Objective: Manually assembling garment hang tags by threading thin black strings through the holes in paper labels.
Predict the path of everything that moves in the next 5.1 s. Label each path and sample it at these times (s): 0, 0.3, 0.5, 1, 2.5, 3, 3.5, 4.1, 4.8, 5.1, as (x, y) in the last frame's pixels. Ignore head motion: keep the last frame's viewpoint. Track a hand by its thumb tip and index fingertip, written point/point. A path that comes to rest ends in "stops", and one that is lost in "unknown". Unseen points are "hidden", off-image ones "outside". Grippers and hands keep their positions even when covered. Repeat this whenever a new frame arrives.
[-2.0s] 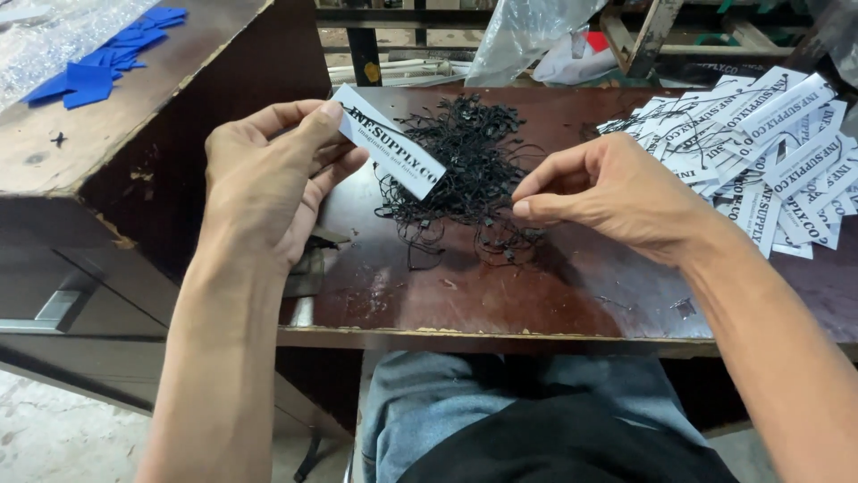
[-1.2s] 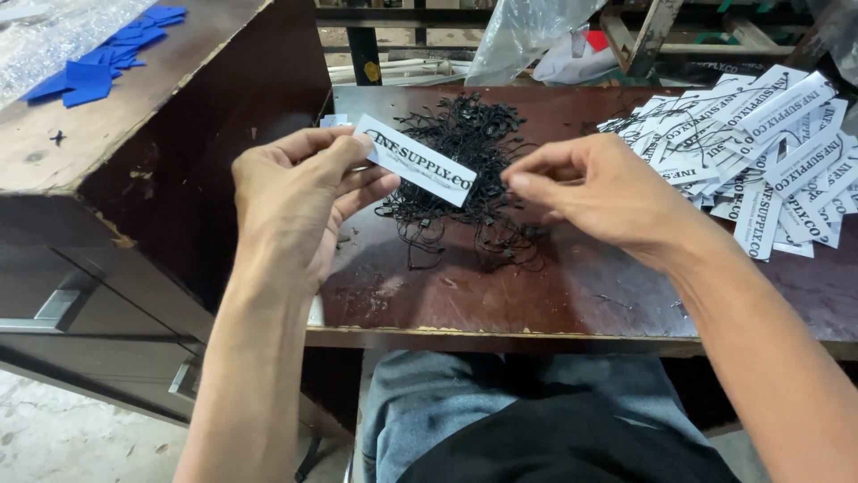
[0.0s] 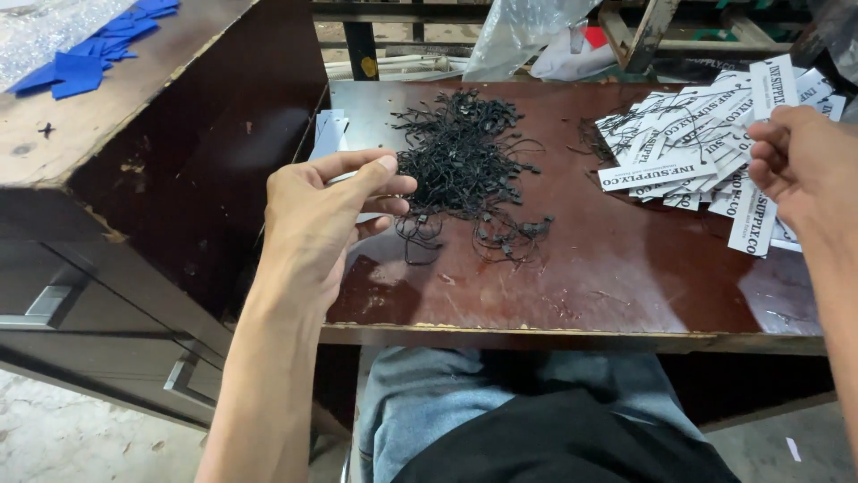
white printed paper hang tag: (338, 137) (338, 137) (338, 137) (338, 137) (351, 158) (360, 169) (394, 164) (421, 169) (415, 181) (410, 184)
thin black string: hidden hidden hidden hidden (390, 183) (409, 169) (454, 169) (461, 168) (447, 156) (447, 150)
left hand: (394, 158)/(400, 159) (379, 170)/(383, 166) (363, 168)/(373, 172) (411, 188)/(420, 185) (342, 177)/(334, 164) (340, 177)/(334, 165) (376, 185)/(382, 180) (416, 158)/(415, 156) (420, 169)/(415, 172) (409, 169)/(418, 165)
right hand: (777, 116)/(767, 123) (756, 92)/(752, 124) (646, 114)/(641, 139) (492, 204)/(483, 194) (386, 157)/(400, 164) (422, 136)/(424, 143) (471, 161)/(467, 148) (454, 162)/(445, 156) (441, 158)/(439, 159) (449, 158)/(439, 154)

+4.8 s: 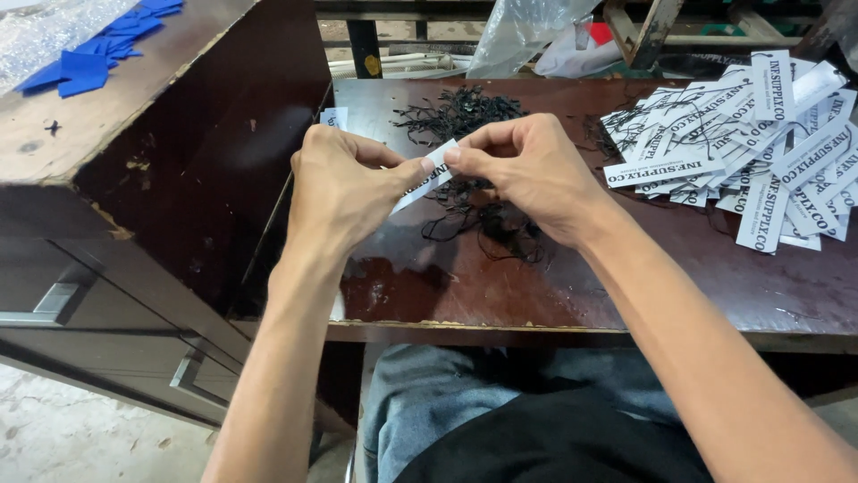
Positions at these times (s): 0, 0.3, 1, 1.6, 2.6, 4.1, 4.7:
white printed paper hang tag: (418, 180) (414, 183) (404, 178) (392, 178) (425, 158) (353, 157) (324, 205)
thin black string: (450, 154) (450, 148) (480, 126) (504, 126) (475, 137) (422, 172) (437, 140)
left hand: (424, 168)/(418, 171) (412, 167)/(421, 164) (410, 159)/(403, 172) (402, 162)/(395, 173) (430, 156)/(383, 107) (395, 168)/(407, 177) (414, 140)/(408, 154)
right hand: (445, 157)/(443, 158) (452, 156)/(442, 152) (524, 92)/(522, 93) (580, 86)/(577, 92) (480, 157)/(466, 133) (434, 213)/(436, 208) (483, 146)/(476, 146)

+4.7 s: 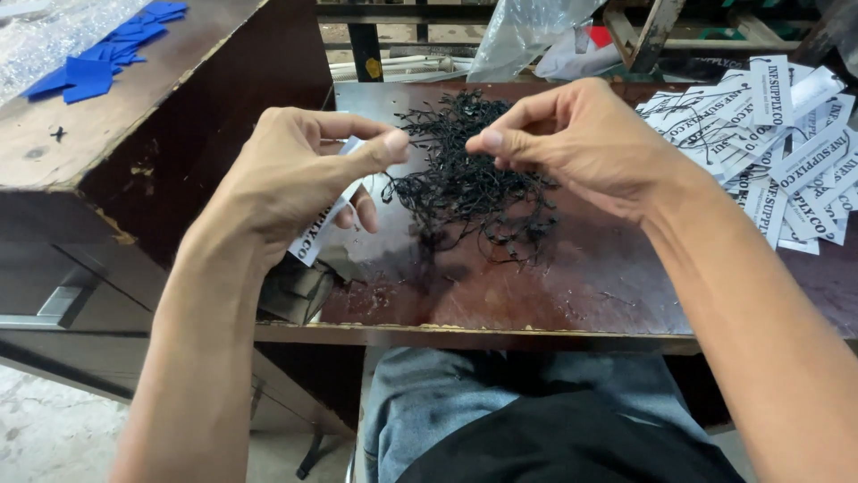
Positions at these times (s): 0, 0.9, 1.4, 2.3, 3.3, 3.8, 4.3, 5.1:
white printed paper hang tag: (326, 208) (323, 191) (344, 211) (372, 189) (423, 129) (445, 113) (512, 81) (811, 71)
thin black string: (437, 144) (414, 146) (448, 141) (446, 133) (370, 117) (392, 100) (461, 61) hidden
left hand: (415, 144)/(409, 157) (374, 113)/(399, 144) (389, 140)/(402, 154) (375, 146)/(369, 143) (386, 122)/(376, 119) (440, 143)/(404, 98) (459, 161)/(455, 152) (410, 171)/(418, 181)
right hand: (483, 150)/(476, 149) (451, 178)/(449, 172) (506, 139)/(499, 135) (522, 125)/(524, 128) (480, 143)/(472, 149) (501, 129)/(503, 131) (566, 107)/(551, 106) (806, 98)/(801, 87)

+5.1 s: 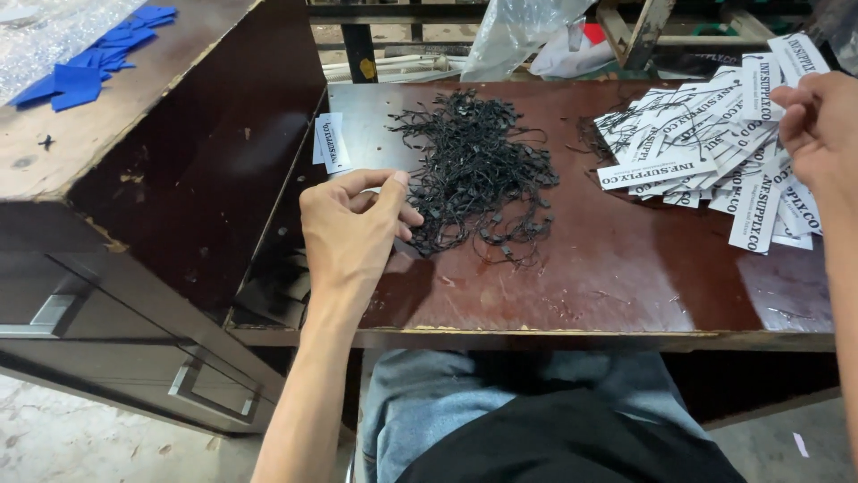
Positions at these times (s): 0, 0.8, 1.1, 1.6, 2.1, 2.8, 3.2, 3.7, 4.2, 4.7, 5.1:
thin black string: hidden hidden (473, 204) (481, 161) (479, 163) (461, 137) (457, 162) (464, 151) (484, 252) (503, 257) (503, 257)
thin black string: hidden hidden hidden hidden hidden hidden hidden hidden hidden (502, 217) (501, 160)
left hand: (403, 172)/(411, 183) (441, 178)/(451, 179) (413, 165)/(419, 159) (462, 154)/(471, 158) (468, 177)/(469, 175) (393, 141)/(405, 167) (458, 148)/(462, 171) (409, 174)/(395, 166) (412, 246)/(412, 228) (439, 168)/(445, 151) (513, 184)/(505, 150)
right hand: (798, 94)/(793, 83) (523, 202)/(518, 196) (492, 202)/(490, 194) (482, 154)/(484, 161) (486, 149)/(488, 145) (537, 138)/(526, 134) (455, 173)/(444, 164) (534, 150)/(528, 147) (555, 238)/(554, 240) (519, 225)/(510, 220) (496, 149)/(496, 142)

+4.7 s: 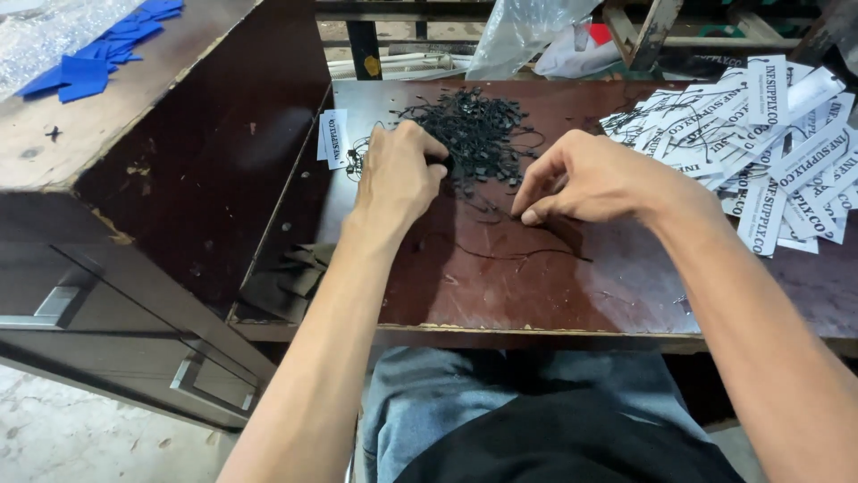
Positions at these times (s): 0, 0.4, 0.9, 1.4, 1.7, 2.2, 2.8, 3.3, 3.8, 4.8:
thin black string: (507, 217) (507, 160) (494, 216) (507, 240) (507, 240) (507, 240) hidden hidden hidden hidden
thin black string: hidden hidden hidden (480, 211) (499, 205) (509, 173) (500, 239) (507, 246) (507, 246) hidden
thin black string: hidden hidden hidden hidden hidden hidden hidden (459, 203) (493, 168) (498, 251)
left hand: (444, 167)/(450, 150) (519, 184)/(511, 149) (429, 219)/(429, 222) (448, 204)/(455, 204) (493, 198)/(501, 166) (468, 194)/(472, 189) (425, 254)/(423, 259) (440, 188)/(440, 201) (480, 186)/(483, 177) (415, 221)/(421, 222)
right hand: (524, 225)/(515, 220) (502, 148)/(502, 141) (573, 214)/(566, 211) (493, 222)/(487, 200) (492, 213)/(501, 204) (553, 165)/(550, 152) (568, 249)/(563, 251) (472, 213)/(475, 212) (506, 163)/(507, 161) (496, 200)/(491, 190)

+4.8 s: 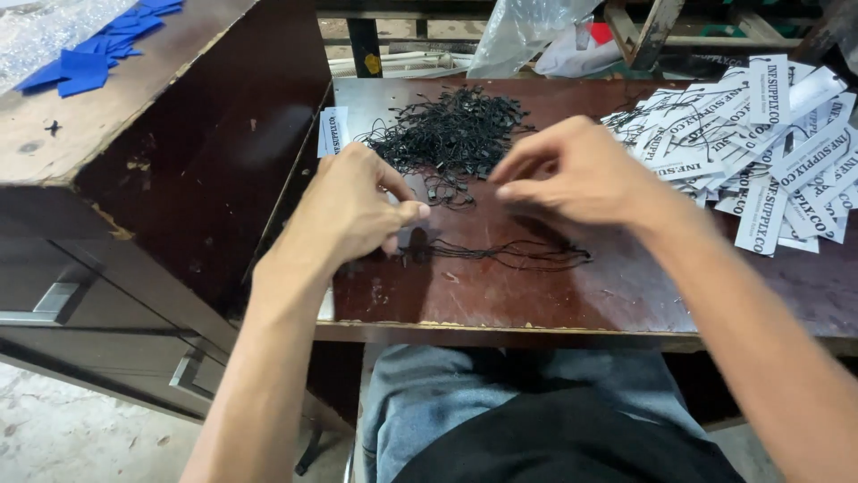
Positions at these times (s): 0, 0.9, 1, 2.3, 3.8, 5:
thin black string: hidden (480, 144) (476, 143) (496, 231) stops
thin black string: hidden hidden hidden hidden (480, 153) (480, 247)
left hand: (416, 219)/(422, 220) (457, 150)/(471, 143) (427, 146)/(460, 143) (443, 233)/(422, 234) (485, 181)/(472, 115) (400, 214)/(409, 214)
right hand: (497, 199)/(491, 188) (491, 144)/(489, 146) (493, 143)/(491, 144) (566, 209)/(565, 213) (474, 142)/(480, 128) (545, 214)/(544, 203)

